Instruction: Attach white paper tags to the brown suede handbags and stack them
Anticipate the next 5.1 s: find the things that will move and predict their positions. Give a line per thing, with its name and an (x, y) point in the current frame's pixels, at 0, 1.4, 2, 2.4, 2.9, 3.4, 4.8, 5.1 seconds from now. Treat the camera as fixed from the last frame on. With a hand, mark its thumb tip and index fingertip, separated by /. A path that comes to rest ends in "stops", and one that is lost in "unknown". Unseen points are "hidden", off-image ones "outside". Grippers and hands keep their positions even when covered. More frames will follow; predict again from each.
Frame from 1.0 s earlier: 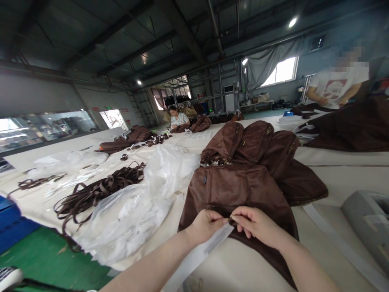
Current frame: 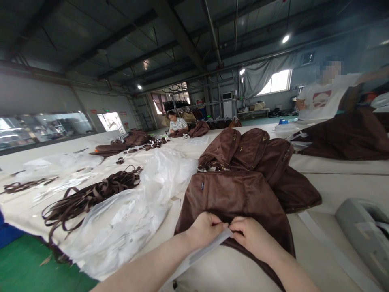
brown suede handbag: (234, 204) (235, 203) (234, 202) (233, 203) (231, 204) (228, 206) (226, 208) (223, 206)
long white paper strip: (198, 256) (206, 258) (215, 266) (219, 272) outside (214, 268) (221, 270) (218, 269)
left hand: (229, 224)/(219, 236) (235, 218)/(231, 228) (240, 224)/(234, 234) (235, 225)/(235, 230) (233, 232)/(235, 227) (237, 228)/(240, 239) (237, 225)/(240, 239) (236, 233)/(241, 239)
right hand: (232, 232)/(229, 240) (250, 222)/(238, 212) (242, 225)/(247, 239) (239, 224)/(241, 235) (238, 220)/(238, 231) (238, 223)/(242, 234) (349, 273)/(349, 273) (238, 217)/(243, 227)

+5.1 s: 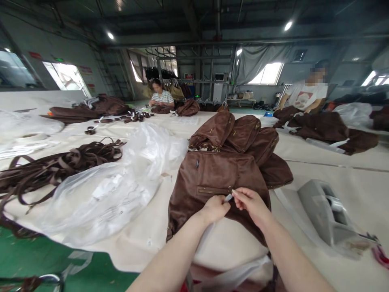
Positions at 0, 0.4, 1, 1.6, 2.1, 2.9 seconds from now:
brown suede handbag: (218, 183) (219, 182) (223, 184) stops
long white paper strip: (207, 232) (205, 238) (206, 245) (223, 203) (200, 246) (207, 229)
left hand: (226, 205)/(230, 209) (226, 197)/(227, 207) (230, 202)/(234, 214) (226, 209)/(226, 204) (234, 212)/(231, 215) (174, 180)/(177, 187)
right hand: (234, 192)/(236, 199) (227, 200)/(231, 207) (227, 204)/(231, 213) (231, 202)/(233, 212) (228, 202)/(229, 214) unknown

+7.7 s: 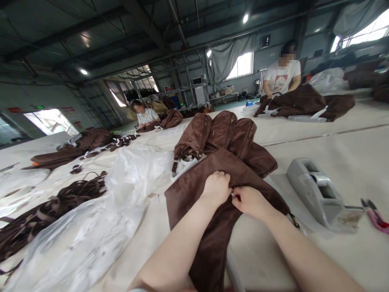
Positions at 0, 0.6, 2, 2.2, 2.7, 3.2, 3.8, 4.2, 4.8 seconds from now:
brown suede handbag: (216, 193) (213, 193) (208, 192) stops
left hand: (230, 189)/(228, 185) (231, 190)/(231, 188) (223, 177)/(223, 173) (225, 178)/(226, 173) (223, 181)/(224, 171) (226, 183)/(213, 165) (216, 176)/(215, 169) stops
right hand: (236, 197)/(236, 202) (238, 190)/(239, 197) (237, 191)/(234, 191) (237, 191)/(234, 192) (236, 190)/(234, 193) (227, 196)/(229, 193) (226, 194)/(225, 196) (227, 195)/(225, 196) (232, 189)/(234, 190)

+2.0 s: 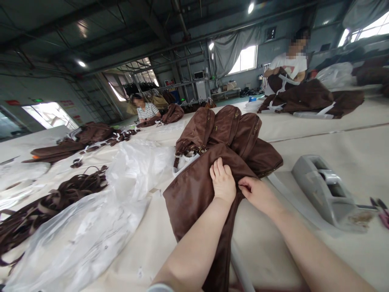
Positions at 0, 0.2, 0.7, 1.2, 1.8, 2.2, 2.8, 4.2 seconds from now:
left hand: (227, 172)/(228, 169) (229, 174)/(230, 169) (228, 177)/(229, 167) (230, 179)/(217, 160) (221, 171)/(219, 164) (221, 173)/(219, 164) (221, 174)/(219, 164) (231, 181)/(221, 165)
right hand: (242, 187)/(238, 187) (242, 187)/(238, 188) (241, 186)/(238, 189) (231, 192)/(233, 189) (229, 190)/(228, 192) (231, 191)/(229, 192) (236, 185)/(238, 186) (237, 185)/(240, 179)

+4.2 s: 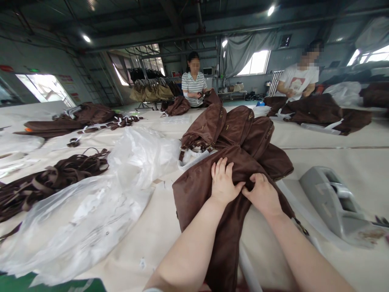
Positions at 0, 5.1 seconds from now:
left hand: (242, 182)/(234, 164) (157, 195)/(160, 192)

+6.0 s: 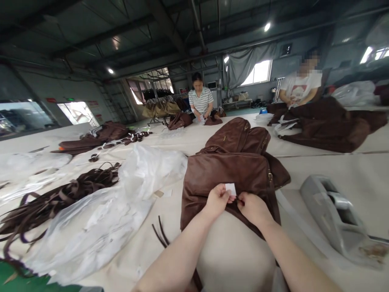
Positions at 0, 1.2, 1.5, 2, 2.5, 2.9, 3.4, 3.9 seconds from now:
small white paper tag: (230, 190) (227, 202) (229, 203) (230, 204) (230, 202) (227, 199) stops
left hand: (234, 189)/(232, 191) (227, 209)/(230, 213) (227, 209)/(230, 211) (228, 211)/(233, 213) (228, 204)/(232, 208) (229, 202)/(231, 208) (227, 201)/(231, 207) (229, 205)/(230, 204)
right hand: (241, 201)/(240, 204) (234, 202)/(233, 202) (236, 201)/(235, 203) (236, 203)/(234, 205) (233, 202)/(231, 203) (234, 203)/(231, 205) (232, 202)/(232, 207) (232, 194)/(231, 202)

